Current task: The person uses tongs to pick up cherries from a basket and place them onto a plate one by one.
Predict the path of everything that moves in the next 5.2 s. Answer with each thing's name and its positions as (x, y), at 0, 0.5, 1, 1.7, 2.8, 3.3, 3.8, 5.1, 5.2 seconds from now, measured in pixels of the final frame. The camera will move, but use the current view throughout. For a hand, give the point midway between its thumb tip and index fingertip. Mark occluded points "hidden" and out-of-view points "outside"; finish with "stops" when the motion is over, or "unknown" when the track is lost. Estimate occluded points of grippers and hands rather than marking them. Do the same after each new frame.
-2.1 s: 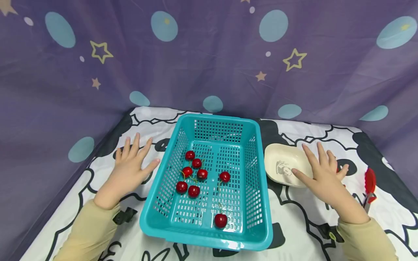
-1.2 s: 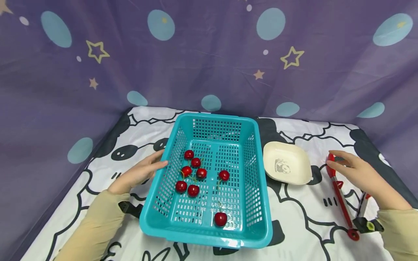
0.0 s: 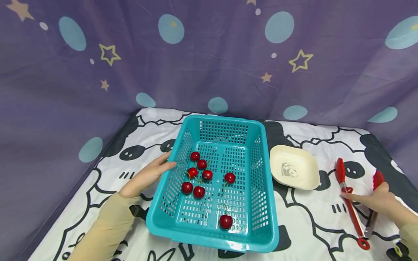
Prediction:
red kitchen tongs: (361, 207) (357, 205) (353, 203) (363, 197) (359, 160) (341, 154) (306, 150) (257, 156) (257, 156)

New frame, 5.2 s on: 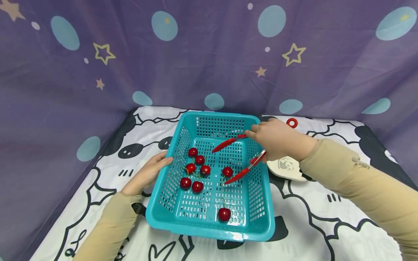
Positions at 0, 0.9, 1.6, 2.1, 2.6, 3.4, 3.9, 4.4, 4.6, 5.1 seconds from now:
red kitchen tongs: (251, 147) (254, 153) (255, 148) (261, 144) (274, 145) (291, 143) (308, 140) (313, 151) (312, 154) (311, 153)
red cherry: (227, 172) (229, 175) (226, 167) (226, 160) (233, 152) (250, 144) (270, 133) (278, 146) (277, 149) (277, 150)
right hand: (250, 147) (253, 152) (256, 146) (262, 144) (274, 146) (294, 146) (311, 143) (316, 154) (314, 156) (312, 157)

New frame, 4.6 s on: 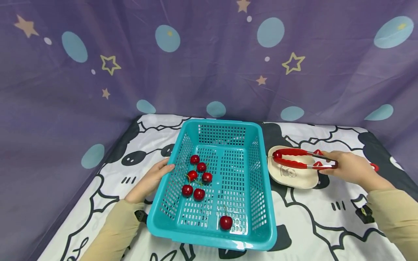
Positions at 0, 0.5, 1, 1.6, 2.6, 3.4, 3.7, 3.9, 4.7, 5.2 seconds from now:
red kitchen tongs: (313, 160) (313, 160) (313, 161) (316, 161) (317, 143) (282, 149) (268, 164) (261, 172) (252, 184) (249, 186)
right hand: (316, 162) (314, 163) (314, 164) (318, 164) (316, 147) (285, 152) (270, 164) (261, 170) (250, 182) (245, 186)

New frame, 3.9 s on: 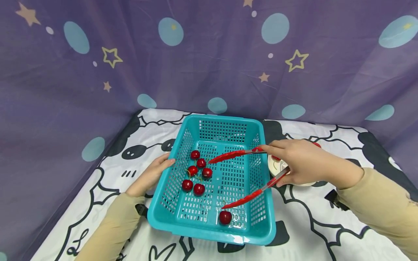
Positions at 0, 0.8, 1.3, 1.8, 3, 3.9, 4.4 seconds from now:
red kitchen tongs: (262, 169) (253, 180) (249, 183) (246, 185) (250, 175) (266, 163) (275, 163)
red cherry: (225, 217) (225, 217) (225, 217) (223, 213) (221, 197) (226, 175) (236, 171)
right hand: (262, 167) (250, 179) (245, 183) (244, 184) (249, 173) (266, 162) (276, 163)

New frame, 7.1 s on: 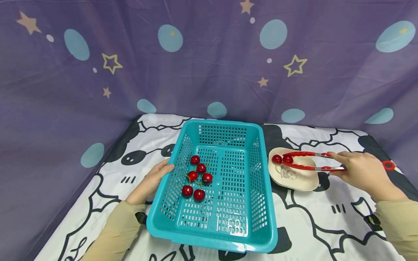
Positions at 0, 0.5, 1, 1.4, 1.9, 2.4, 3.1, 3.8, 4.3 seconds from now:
red kitchen tongs: (323, 162) (321, 161) (324, 162) (327, 161) (328, 154) (314, 138) (256, 144) (236, 173) (235, 178)
right hand: (326, 165) (325, 164) (327, 165) (330, 165) (330, 158) (315, 141) (256, 144) (235, 172) (233, 179)

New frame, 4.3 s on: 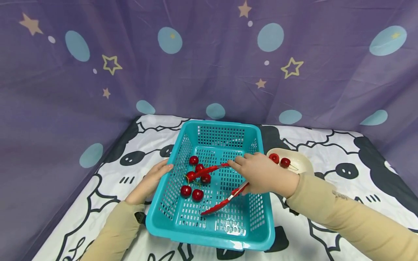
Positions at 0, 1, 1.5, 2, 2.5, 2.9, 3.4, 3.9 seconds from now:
red kitchen tongs: (233, 178) (228, 181) (228, 183) (229, 181) (236, 171) (245, 167) (256, 165) (279, 155)
red cherry: (197, 195) (197, 195) (202, 200) (201, 197) (205, 181) (211, 173) (223, 165) (247, 152)
right hand: (230, 178) (225, 181) (225, 184) (227, 182) (237, 171) (245, 168) (257, 165) (284, 156)

